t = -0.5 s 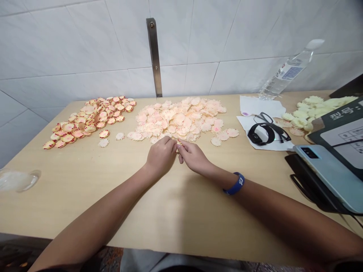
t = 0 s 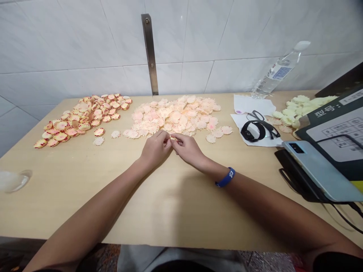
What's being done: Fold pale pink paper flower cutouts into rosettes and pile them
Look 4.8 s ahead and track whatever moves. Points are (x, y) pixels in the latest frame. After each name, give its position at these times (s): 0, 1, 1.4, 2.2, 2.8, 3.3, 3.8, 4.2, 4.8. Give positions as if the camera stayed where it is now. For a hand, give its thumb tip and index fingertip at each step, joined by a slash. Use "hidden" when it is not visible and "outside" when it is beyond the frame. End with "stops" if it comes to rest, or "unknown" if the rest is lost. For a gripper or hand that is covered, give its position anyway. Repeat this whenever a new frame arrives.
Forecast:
red-edged cream paper flower stack: (172, 139) (173, 145) (172, 146) (172, 148) (172, 147) (171, 144) (172, 147) (177, 148) (179, 148)
left hand: (167, 140)/(168, 144) (170, 141)/(170, 143) (169, 140)/(172, 142) (170, 143)/(175, 147) (168, 145)/(170, 150) (167, 143)/(166, 147) (168, 147)/(167, 148) (168, 142)/(167, 144) (175, 144)/(175, 144)
right hand: (172, 141)/(170, 146) (173, 142)/(174, 149) (173, 144)/(167, 144) (174, 146)/(167, 132) (171, 147)/(166, 134) (170, 144)/(167, 140) (171, 148)/(179, 155) (176, 149)/(182, 157) (176, 144)/(184, 156)

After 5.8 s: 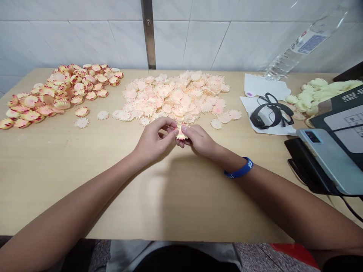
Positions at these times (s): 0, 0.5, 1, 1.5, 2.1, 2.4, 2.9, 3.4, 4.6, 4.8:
red-edged cream paper flower stack: (181, 133) (180, 134) (181, 136) (178, 142) (175, 142) (176, 142) (185, 146) (182, 140) (190, 142) (190, 143)
left hand: (178, 131)/(176, 131) (177, 132)/(175, 131) (177, 133)/(178, 137) (174, 137)/(170, 145) (169, 137)/(163, 146) (168, 141)/(165, 149) (169, 137)/(171, 142) (174, 135)/(178, 135) (176, 122)/(169, 134) (173, 117)/(165, 136)
right hand: (177, 125)/(182, 144) (177, 125)/(182, 144) (177, 129)/(187, 146) (176, 137)/(186, 151) (174, 140)/(183, 150) (177, 145)/(188, 153) (184, 143)/(195, 153) (183, 139)/(190, 151) (189, 137)/(196, 152) (186, 138)/(199, 151)

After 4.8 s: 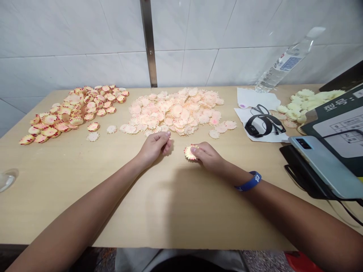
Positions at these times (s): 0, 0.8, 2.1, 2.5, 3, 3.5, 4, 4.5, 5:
red-edged cream paper flower stack: (191, 153) hidden (186, 139) (185, 143) (183, 147) (180, 142) (182, 143) (183, 148) (186, 141)
left hand: (175, 131)/(168, 147) (231, 119)/(220, 130) (184, 132)/(180, 145) (193, 142)/(186, 145) (190, 143)/(180, 151) (185, 141)/(179, 144) (184, 136)/(178, 149) (186, 139)/(178, 151) (190, 144)/(185, 151)

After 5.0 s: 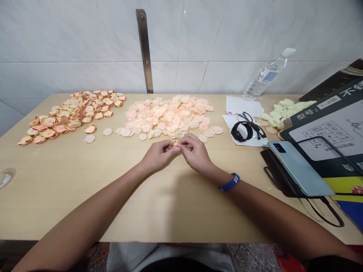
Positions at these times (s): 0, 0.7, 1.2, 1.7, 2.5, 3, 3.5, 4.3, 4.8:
red-edged cream paper flower stack: (176, 144) (176, 146) (174, 147) (176, 153) (178, 150) (180, 147) (181, 149) stops
pale pink paper flower cutout: hidden hidden (179, 149) (203, 126) hidden hidden hidden hidden hidden
right hand: (177, 145)/(178, 148) (182, 141)/(180, 142) (170, 152)/(175, 148) (198, 125)/(201, 129) (178, 144)/(186, 152) (179, 143)/(189, 150) (178, 149)/(178, 149) (177, 148)/(180, 151) (174, 150)/(178, 151)

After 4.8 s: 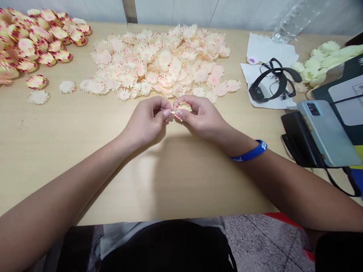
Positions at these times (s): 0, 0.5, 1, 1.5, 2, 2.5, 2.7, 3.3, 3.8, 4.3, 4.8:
red-edged cream paper flower stack: (182, 111) (180, 113) (179, 110) (180, 109) (179, 121) (180, 116) (179, 115) (176, 120) (173, 125) (169, 129) (175, 105)
left hand: (175, 113)/(172, 118) (175, 115)/(174, 119) (179, 110)/(174, 116) (184, 114)/(171, 116) (187, 124)/(161, 139) (186, 119)/(169, 134) (182, 117)/(173, 134) (148, 95)/(155, 108) (149, 98)/(155, 110) (148, 98)/(155, 111) (165, 103)/(169, 105)
right hand: (169, 110)/(174, 114) (168, 113)/(175, 115) (170, 108)/(176, 111) (171, 112)/(176, 103) (172, 120)/(164, 112) (175, 114)/(174, 111) (173, 113)/(178, 116) (173, 121)/(172, 125) (172, 124)/(171, 129) (168, 127)/(170, 134) (173, 105)/(172, 111)

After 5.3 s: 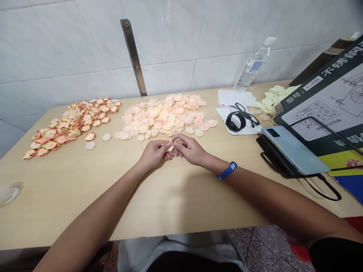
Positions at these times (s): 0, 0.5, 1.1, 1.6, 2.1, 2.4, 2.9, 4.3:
left hand: (175, 142)/(174, 153) (177, 144)/(173, 151) (169, 137)/(164, 155) (171, 136)/(172, 153) (173, 145)/(175, 142) (168, 144)/(172, 139) (170, 145)/(173, 140) (174, 142)/(172, 147)
right hand: (173, 144)/(173, 144) (175, 144)/(173, 144) (171, 147)/(169, 145) (171, 147)/(170, 150) (171, 142)/(173, 146) (171, 144)/(172, 146) (173, 145)/(174, 149) (191, 118)/(196, 123)

